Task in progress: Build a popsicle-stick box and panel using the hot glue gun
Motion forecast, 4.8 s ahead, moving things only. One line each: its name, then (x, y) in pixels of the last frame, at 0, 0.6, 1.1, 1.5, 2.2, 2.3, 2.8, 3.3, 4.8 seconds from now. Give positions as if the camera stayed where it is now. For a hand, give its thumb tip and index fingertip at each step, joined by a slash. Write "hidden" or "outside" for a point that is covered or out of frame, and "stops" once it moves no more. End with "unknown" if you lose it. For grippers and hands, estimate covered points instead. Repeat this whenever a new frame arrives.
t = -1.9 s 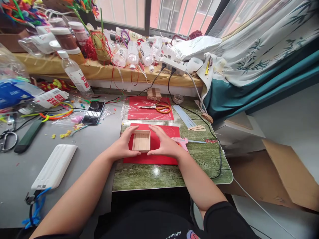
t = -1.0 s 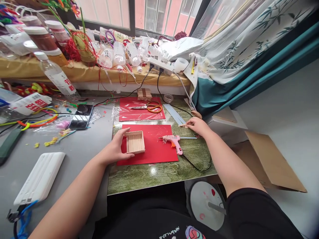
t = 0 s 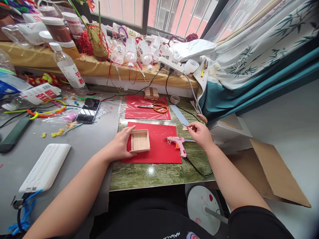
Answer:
open popsicle-stick box: (140, 141) (140, 141) (140, 141) (140, 141) (140, 139) (140, 139) (139, 138) (138, 135) (143, 132)
single popsicle stick: (191, 126) (152, 135) (148, 134) (149, 135) (149, 135) (149, 135) (149, 134) (149, 128) (149, 128)
left hand: (134, 153)/(134, 126) (135, 153)/(135, 126) (135, 153)/(135, 126) (135, 153)/(135, 126) (133, 150)/(134, 125) (133, 150)/(134, 125) (132, 147)/(135, 126) (129, 137)/(132, 127) (147, 137)/(143, 141)
right hand: (188, 128)/(188, 128) (152, 138)/(152, 130) (149, 141)/(148, 132) (148, 143)/(149, 133) (148, 144)/(147, 132) (147, 144)/(147, 132) (147, 144)/(147, 133) (152, 137)/(148, 134) (152, 136)/(152, 133)

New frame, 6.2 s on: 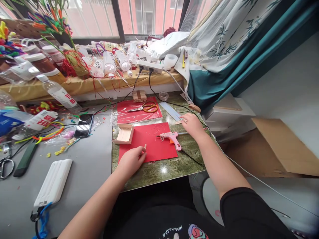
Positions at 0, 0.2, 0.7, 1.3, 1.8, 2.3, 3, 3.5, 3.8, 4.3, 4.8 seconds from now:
single popsicle stick: (145, 147) (143, 146) (142, 151) (140, 153) (140, 153) (140, 153) (140, 153) (140, 153) (141, 154) stops
bunch of popsicle sticks: (179, 122) (182, 122) (181, 123) (181, 124) (173, 122) (142, 156) (141, 150) (144, 152) (143, 152) (143, 153) (143, 155)
left hand: (145, 154)/(144, 154) (145, 151)/(143, 152) (141, 159)/(145, 151) (141, 160)/(142, 154) (140, 161)/(140, 152) (140, 161)/(140, 152) (141, 161)/(142, 152) stops
right hand: (182, 121)/(179, 119) (186, 123)/(183, 119) (187, 125)/(185, 123) (188, 128)/(188, 127) (174, 125)/(177, 126) (146, 152)/(146, 145) (145, 166)/(139, 155) (146, 164)/(140, 155) (146, 164)/(141, 156) (149, 161)/(144, 154) (145, 165)/(143, 161)

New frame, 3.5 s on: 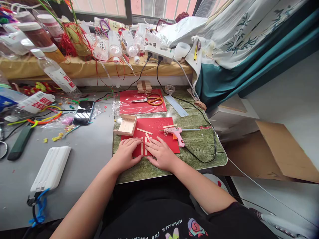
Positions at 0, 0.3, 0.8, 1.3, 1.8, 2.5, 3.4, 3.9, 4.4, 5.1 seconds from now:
single popsicle stick: (142, 146) (143, 147) (143, 147) (143, 148) (144, 147) (137, 140) stops
left hand: (141, 154)/(144, 142) (143, 154)/(144, 141) (142, 152)/(145, 140) (143, 154)/(144, 142) (145, 156)/(145, 143) (145, 157)/(150, 150) (144, 153)/(147, 146) (144, 152)/(148, 151) (145, 153)/(149, 147) (147, 154)/(149, 147)
right hand: (148, 157)/(143, 148) (148, 157)/(144, 149) (151, 154)/(147, 147) (148, 159)/(146, 154) (147, 155)/(145, 153) (153, 155)/(147, 151) (149, 155)/(146, 152) (149, 154)/(148, 156) (149, 155)/(147, 156) (151, 147)/(146, 137)

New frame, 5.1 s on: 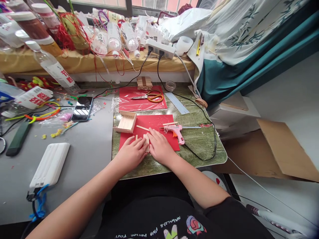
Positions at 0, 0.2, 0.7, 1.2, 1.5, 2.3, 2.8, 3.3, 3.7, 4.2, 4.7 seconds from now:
single popsicle stick: (144, 129) (146, 130) (151, 144) (150, 143) (150, 143) (150, 143) (150, 143) (150, 143) hidden hidden hidden
single popsicle stick: (170, 123) (170, 123) (170, 123) (170, 123) (170, 123) (169, 124) (171, 116) (154, 143) (151, 143) stops
right hand: (150, 145)/(146, 135) (152, 145)/(149, 135) (153, 153)/(150, 144) (150, 153)/(148, 143) (150, 152)/(147, 144) (174, 122)/(172, 121) (175, 120)/(174, 120) (158, 145)/(156, 143) (152, 150)/(150, 144) (151, 153)/(149, 143) (150, 153)/(150, 144)

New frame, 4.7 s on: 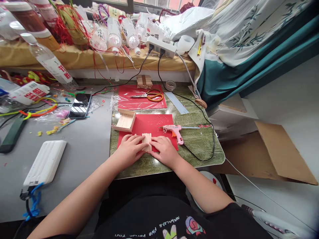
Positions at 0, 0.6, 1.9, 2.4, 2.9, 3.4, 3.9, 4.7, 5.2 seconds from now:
left hand: (144, 150)/(148, 146) (143, 147)/(145, 145) (136, 143)/(140, 138) (122, 130)/(121, 127) (124, 133)/(125, 128) (123, 133)/(126, 125) (122, 133)/(125, 129) (129, 132)/(128, 131) (113, 115)/(115, 119)
right hand: (149, 152)/(148, 143) (148, 149)/(146, 143) (148, 149)/(146, 142) (148, 148)/(147, 141) (148, 148)/(147, 140) (150, 147)/(147, 141) (150, 147)/(148, 141) (151, 147)/(148, 141) (147, 146)/(146, 134)

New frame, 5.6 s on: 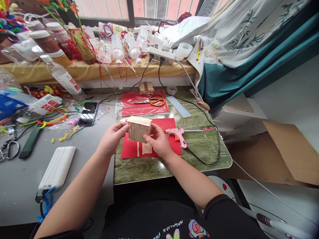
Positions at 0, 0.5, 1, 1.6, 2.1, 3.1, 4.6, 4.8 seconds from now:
open popsicle-stick box: (139, 129) (132, 124) (141, 125) (140, 125) (139, 126) (138, 125) (135, 126) (133, 124)
left hand: (130, 125)/(132, 127) (129, 128)/(129, 127) (135, 134)/(137, 134) (134, 134)/(135, 133) (135, 134)/(134, 131) (133, 133)/(133, 131) (132, 131)/(132, 129) (130, 130)/(129, 128)
right hand: (143, 135)/(146, 124) (142, 142)/(138, 130) (137, 145)/(134, 130) (138, 143)/(136, 129) (139, 142)/(138, 128) (141, 141)/(140, 128) (144, 139)/(142, 127) (145, 139)/(143, 129)

